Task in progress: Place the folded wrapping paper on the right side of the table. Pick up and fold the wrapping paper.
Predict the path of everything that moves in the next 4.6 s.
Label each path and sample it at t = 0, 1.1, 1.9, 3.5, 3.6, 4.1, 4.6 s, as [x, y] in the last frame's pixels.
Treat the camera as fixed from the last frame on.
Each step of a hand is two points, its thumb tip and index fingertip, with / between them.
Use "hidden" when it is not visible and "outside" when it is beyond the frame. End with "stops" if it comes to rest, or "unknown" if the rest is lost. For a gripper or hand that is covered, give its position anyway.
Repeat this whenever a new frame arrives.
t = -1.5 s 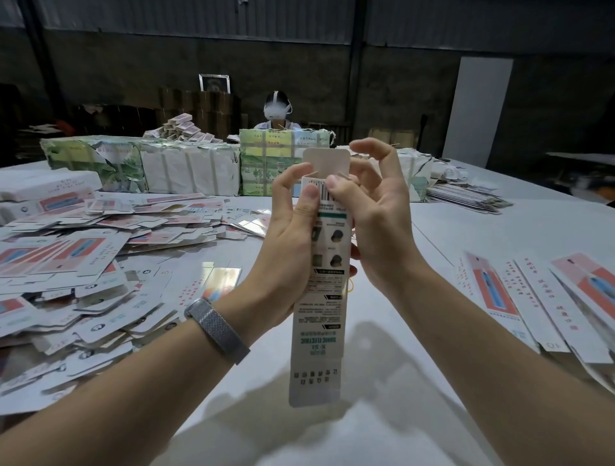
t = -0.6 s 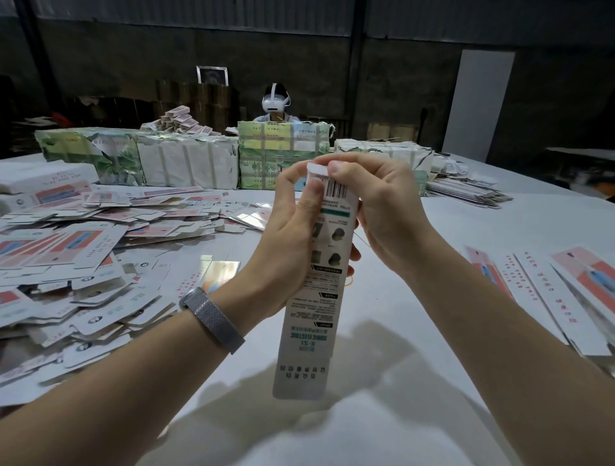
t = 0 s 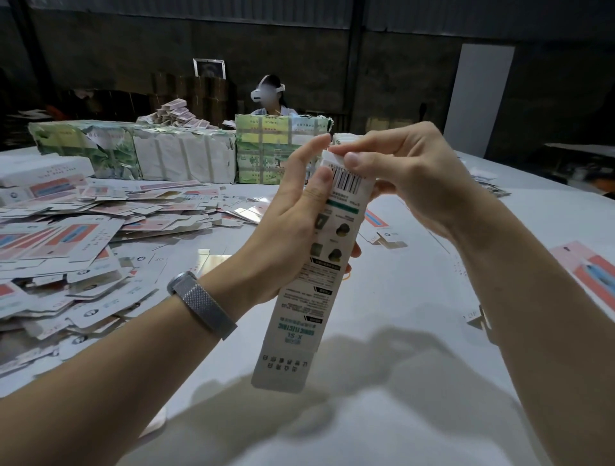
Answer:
white and pink toothbrush carton: [313, 271] [307, 279] [308, 256] hidden hidden hidden hidden
white and pink toothbrush carton: [211, 265] [211, 265] [211, 265] [211, 265] [211, 265] [151, 338] [166, 376]
left hand: [327, 170]/[333, 135] [336, 181]/[344, 169] [303, 143]/[307, 147] unknown
right hand: [348, 157]/[335, 160] [350, 171]/[345, 180] [317, 163]/[305, 143] [451, 200]/[469, 221] [348, 219]/[371, 242] [252, 230]/[270, 252] [264, 226]/[282, 249]

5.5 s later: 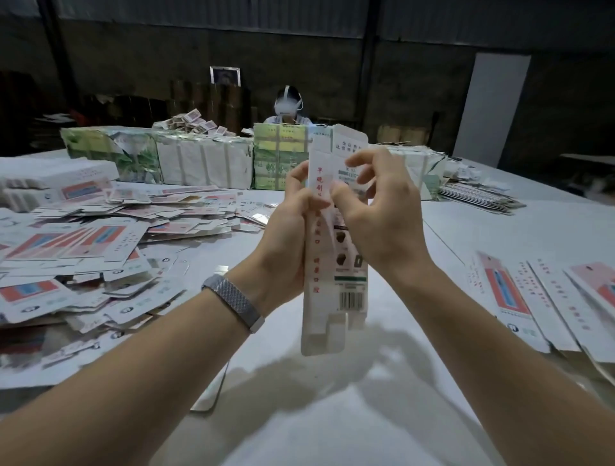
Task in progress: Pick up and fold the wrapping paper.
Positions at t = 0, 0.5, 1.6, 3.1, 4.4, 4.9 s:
white and pink toothbrush carton: [334, 245] [332, 279] [320, 262] [341, 259] [349, 288] [339, 291]
left hand: [325, 199]/[325, 160] [343, 186]/[329, 167] [327, 174]/[369, 210] [324, 177]/[326, 153] [336, 191]/[353, 168] [352, 198]/[343, 155]
right hand: [336, 180]/[348, 167] [343, 171]/[349, 140] [326, 186]/[334, 195] [342, 178]/[339, 141] [353, 175]/[342, 182] [354, 187]/[335, 178]

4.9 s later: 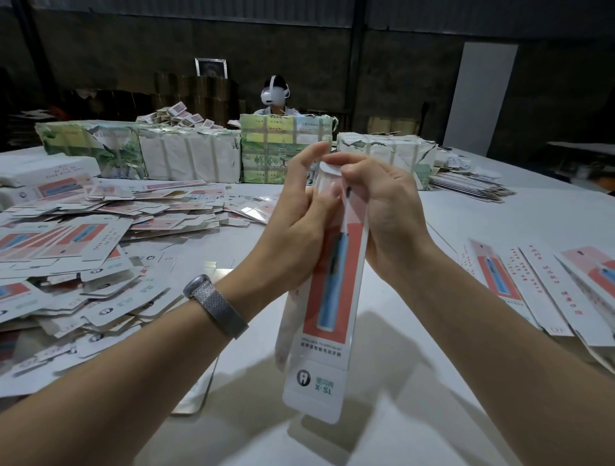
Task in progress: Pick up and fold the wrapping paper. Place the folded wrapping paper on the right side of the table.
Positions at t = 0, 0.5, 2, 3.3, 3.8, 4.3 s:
white and pink toothbrush carton: [329, 283] [326, 279] [323, 284] [469, 249] outside [595, 268]
left hand: [341, 186]/[330, 142] [350, 196]/[326, 128] [347, 192]/[340, 153] [359, 196]/[370, 156] unknown
right hand: [342, 175]/[322, 166] [353, 168]/[327, 157] [345, 167]/[338, 159] [369, 194]/[381, 136] outside [432, 205]/[443, 226]

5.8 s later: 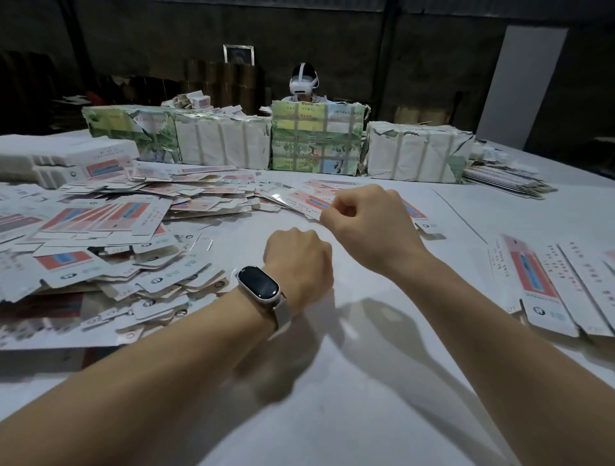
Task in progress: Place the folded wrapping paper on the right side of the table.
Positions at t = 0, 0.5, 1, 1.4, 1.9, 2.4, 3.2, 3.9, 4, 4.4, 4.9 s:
white and pink toothbrush carton: [274, 331] [354, 193] [384, 207] [386, 206] [391, 206] [377, 225] [374, 217] [404, 215] [402, 216] [392, 224] [400, 246]
left hand: [324, 253]/[318, 257] [339, 122]/[363, 142] [335, 130]/[397, 155] [372, 165]/[340, 123] [361, 163]/[365, 113] [364, 160]/[387, 156] [383, 157]/[383, 183] [354, 148]/[335, 124] [361, 146]/[340, 122] [361, 152]/[360, 114] [368, 167]/[372, 149]
right hand: [328, 211]/[337, 229] [384, 129]/[390, 144] [366, 146]/[369, 110] [370, 144]/[388, 95] [360, 155]/[369, 122] [365, 150]/[385, 174] [383, 128]/[379, 164] [367, 141]/[401, 87] [371, 137]/[398, 91] [388, 143]/[386, 105] [388, 144]/[382, 157]

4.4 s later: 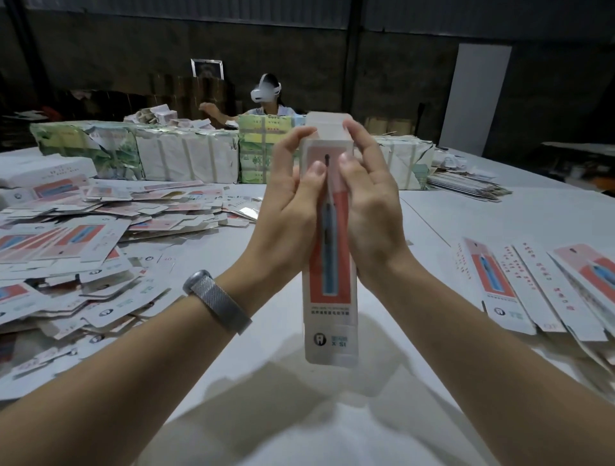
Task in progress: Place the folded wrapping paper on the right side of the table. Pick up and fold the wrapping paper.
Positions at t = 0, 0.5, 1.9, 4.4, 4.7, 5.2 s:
white and pink toothbrush carton: [330, 245] [336, 264] [310, 261] outside stops
white and pink toothbrush carton: hidden hidden hidden hidden [171, 326] [183, 331]
left hand: [317, 165]/[314, 127] [325, 180]/[328, 162] [330, 177]/[328, 135] [348, 223]/[357, 217] [194, 277]/[186, 258] [191, 283]/[186, 271]
right hand: [343, 156]/[339, 119] [343, 157]/[338, 170] [346, 160]/[326, 151] [437, 196]/[437, 206] [244, 208]/[251, 227] [264, 227]/[271, 245]

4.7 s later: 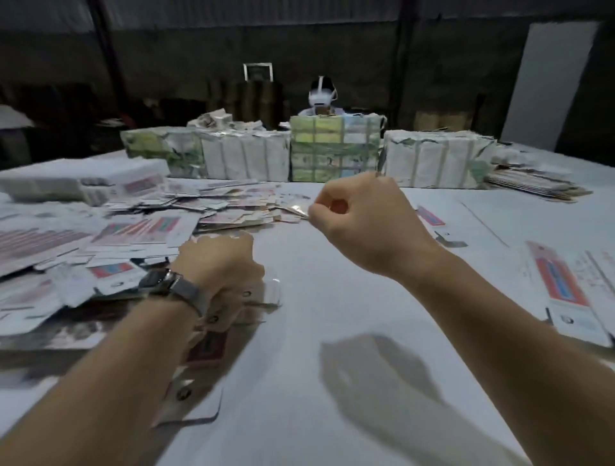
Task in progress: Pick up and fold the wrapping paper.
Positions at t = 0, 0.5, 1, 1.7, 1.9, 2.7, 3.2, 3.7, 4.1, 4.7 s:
white and pink toothbrush carton: [235, 307] [248, 312] [332, 264] [398, 206] [394, 216] [383, 213] [399, 210] [372, 212] [378, 240] [400, 230]
left hand: [256, 266]/[248, 249] [255, 271]/[251, 260] [349, 178]/[370, 154] [396, 148]/[426, 144] [396, 136]/[442, 139] [393, 177]/[404, 164] [399, 162]/[391, 120] [388, 181]/[394, 153] [399, 179]/[417, 196] [416, 162]/[392, 114]
right hand: [309, 205]/[314, 222] [324, 223]/[331, 239] [361, 205]/[349, 162] [371, 164]/[452, 83] [384, 157]/[440, 78] [412, 152]/[423, 106] [401, 150]/[378, 133] [393, 163]/[391, 122] [393, 143]/[401, 161] [414, 130]/[432, 142]

